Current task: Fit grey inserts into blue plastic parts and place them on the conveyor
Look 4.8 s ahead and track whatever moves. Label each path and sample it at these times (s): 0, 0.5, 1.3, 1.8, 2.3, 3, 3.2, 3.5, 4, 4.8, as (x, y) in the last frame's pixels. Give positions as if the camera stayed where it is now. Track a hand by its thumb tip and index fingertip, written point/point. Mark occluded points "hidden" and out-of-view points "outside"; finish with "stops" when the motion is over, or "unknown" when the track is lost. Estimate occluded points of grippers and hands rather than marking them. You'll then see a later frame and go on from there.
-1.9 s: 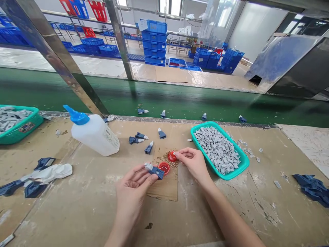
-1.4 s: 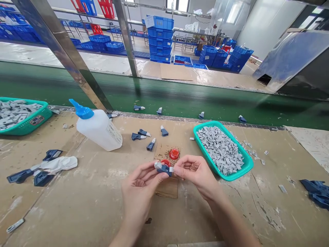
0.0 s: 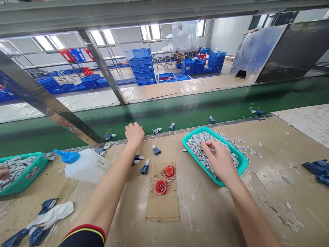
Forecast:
blue plastic part with grey tip: (153, 133) (147, 135) (154, 179) (163, 181) (164, 128) (155, 129) stops
blue plastic part with grey tip: (172, 126) (172, 126) (172, 126) (172, 126) (172, 126) (152, 126) (148, 126) (170, 135) (155, 173) (139, 172)
small grey insert: hidden (176, 167) (169, 173) (170, 179) hidden hidden hidden hidden hidden hidden
small grey insert: hidden hidden hidden hidden hidden hidden hidden hidden (184, 166) (170, 170)
left hand: (146, 127)/(143, 123) (151, 136)/(150, 131) (162, 180)/(155, 173) (169, 184)/(165, 176) (163, 133)/(164, 126) (141, 127)/(138, 124) (149, 125)/(146, 122) (167, 135)/(162, 132) (156, 171)/(150, 163) (157, 173)/(148, 165)
right hand: (203, 145)/(200, 148) (178, 168)/(178, 169) (171, 171)/(172, 173) (170, 178)/(176, 177) (203, 152)/(202, 152) (201, 152)/(201, 156) (202, 149)/(202, 153) (197, 150)/(195, 153) (181, 169)/(176, 161) (169, 168)/(173, 171)

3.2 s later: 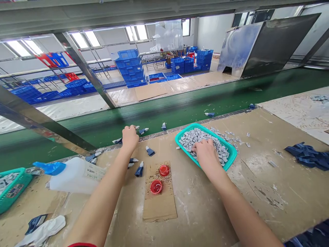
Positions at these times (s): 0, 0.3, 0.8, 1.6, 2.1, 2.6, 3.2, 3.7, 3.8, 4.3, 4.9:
blue plastic part with grey tip: (136, 128) (156, 135) (138, 173) (125, 175) (137, 178) (149, 178) (141, 128) (136, 131) stops
blue plastic part with grey tip: (164, 126) (164, 126) (164, 126) (164, 126) (164, 126) (164, 126) (164, 126) (118, 130) (130, 124) (163, 128) (165, 131)
blue plastic part with grey tip: (210, 115) (210, 115) (210, 115) (210, 115) (210, 115) (210, 115) (210, 115) (210, 115) (210, 115) (182, 134) (148, 159)
small grey insert: hidden hidden (176, 165) (163, 170) (163, 170) (160, 178) hidden hidden hidden hidden hidden
left hand: (140, 128)/(137, 125) (158, 136)/(154, 133) (148, 173)/(143, 165) (149, 174)/(140, 168) (155, 177)/(148, 172) (162, 184)/(155, 175) (147, 129)/(145, 126) (131, 131)/(129, 127) (138, 128)/(136, 124) (166, 131)/(166, 128) (153, 163)/(153, 155)
right hand: (194, 146)/(194, 150) (187, 147)/(186, 151) (173, 168)/(168, 160) (162, 169)/(167, 171) (164, 169)/(166, 172) (157, 178)/(166, 177) (203, 155)/(202, 152) (205, 150)/(203, 150) (203, 147)/(201, 147) (205, 139)/(198, 140) (174, 164)/(173, 164)

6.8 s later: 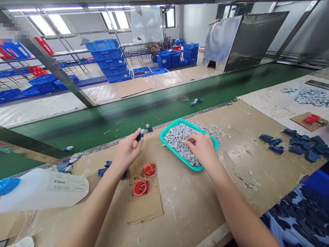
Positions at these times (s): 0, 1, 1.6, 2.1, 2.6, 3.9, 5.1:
blue plastic part with grey tip: (149, 128) (131, 135) (108, 180) (105, 183) (108, 183) (108, 184) (106, 186)
blue plastic part with grey tip: (140, 135) hidden (106, 139) stops
small grey insert: hidden hidden hidden (150, 167) hidden (153, 187) (147, 172)
left hand: (142, 142)/(141, 130) (136, 140)/(137, 136) (112, 185)/(112, 173) (111, 186)/(113, 176) (114, 186)/(116, 178) (115, 186)/(116, 174) (115, 187)/(118, 174)
right hand: (185, 140)/(186, 141) (169, 144)/(177, 147) (168, 147)/(171, 154) (150, 165)/(149, 165) (168, 168)/(165, 169) (157, 189)/(154, 188) (148, 172)/(150, 171)

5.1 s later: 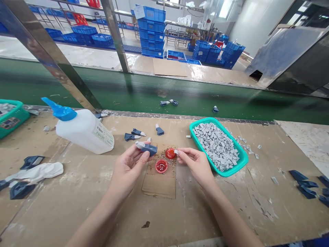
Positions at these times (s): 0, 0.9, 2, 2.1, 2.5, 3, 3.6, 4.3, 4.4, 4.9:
blue plastic part with grey tip: (147, 148) (157, 157) (141, 154) (134, 150) (124, 149) (145, 140) (132, 105) stops
blue plastic part with grey tip: (164, 103) (164, 103) (164, 103) (164, 103) (121, 103) (152, 118) stops
blue plastic part with grey tip: (174, 102) (174, 102) (174, 102) (174, 102) (124, 98) (145, 126) stops
small grey insert: (176, 152) (169, 158) (149, 157) (143, 154) (136, 153) (147, 142) hidden hidden hidden hidden
left hand: (151, 152)/(151, 142) (160, 160)/(160, 156) (151, 158)/(148, 138) (145, 155)/(142, 137) (138, 156)/(138, 141) (148, 141)/(142, 130) (170, 117)/(170, 107) outside outside (149, 146)/(147, 144)
right hand: (179, 152)/(177, 152) (174, 158)/(172, 159) (161, 111)/(163, 111) (150, 104)/(151, 95) (123, 105)/(123, 101) (162, 109)/(161, 105) (183, 117)/(181, 114) (201, 130)/(202, 128) (203, 131)/(205, 132) (217, 159)/(216, 151)

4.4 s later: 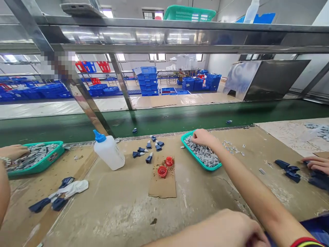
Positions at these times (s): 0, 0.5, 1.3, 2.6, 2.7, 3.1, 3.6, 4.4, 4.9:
blue plastic part with grey tip: (149, 158) (148, 157) (141, 166) (158, 141) (157, 142) (160, 141) (172, 117) (144, 121) (131, 116)
small grey insert: hidden hidden (169, 158) (167, 150) (166, 152) (168, 159) (173, 141) hidden hidden
left hand: (264, 243)/(273, 246) (152, 157)/(151, 156) (145, 167)/(134, 173) (163, 157)/(163, 155) (163, 158)/(163, 155) (167, 165)/(167, 161) (172, 141)/(171, 145) (150, 129)/(143, 131) (154, 136)/(149, 134)
right hand: (191, 139)/(193, 140) (193, 150)/(194, 147) (169, 157)/(172, 160) (169, 150)/(170, 151) (169, 151)/(170, 152) (168, 157)/(170, 156) (178, 136)/(176, 142) (183, 137)/(181, 142) (169, 154)/(171, 158)

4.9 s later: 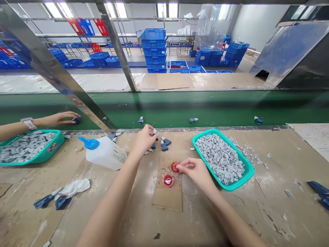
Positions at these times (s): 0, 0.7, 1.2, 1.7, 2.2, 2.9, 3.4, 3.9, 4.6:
blue plastic part with grey tip: (154, 133) (164, 166) (169, 167) (172, 168) (161, 165) (162, 171) (167, 176) (148, 171) (140, 123)
blue plastic part with grey tip: (193, 120) (193, 120) (193, 120) (193, 120) (193, 120) (193, 120) (193, 120) (193, 120) (163, 133)
small grey insert: (178, 166) (179, 163) (178, 168) (181, 167) (181, 162) (177, 168) (172, 176) (152, 173) hidden
left hand: (159, 135)/(154, 131) (161, 167)/(157, 161) (168, 169)/(165, 164) (170, 170)/(167, 164) (159, 167)/(154, 162) (164, 174)/(157, 169) (170, 178)/(165, 173) (147, 174)/(143, 166) (143, 125)/(137, 120)
right hand: (178, 165)/(180, 167) (181, 162)/(183, 166) (178, 166)/(181, 169) (182, 165)/(184, 169) (182, 161)/(184, 165) (177, 164)/(180, 168) (172, 173)/(178, 172) (150, 125)/(150, 119) (168, 138)/(164, 133)

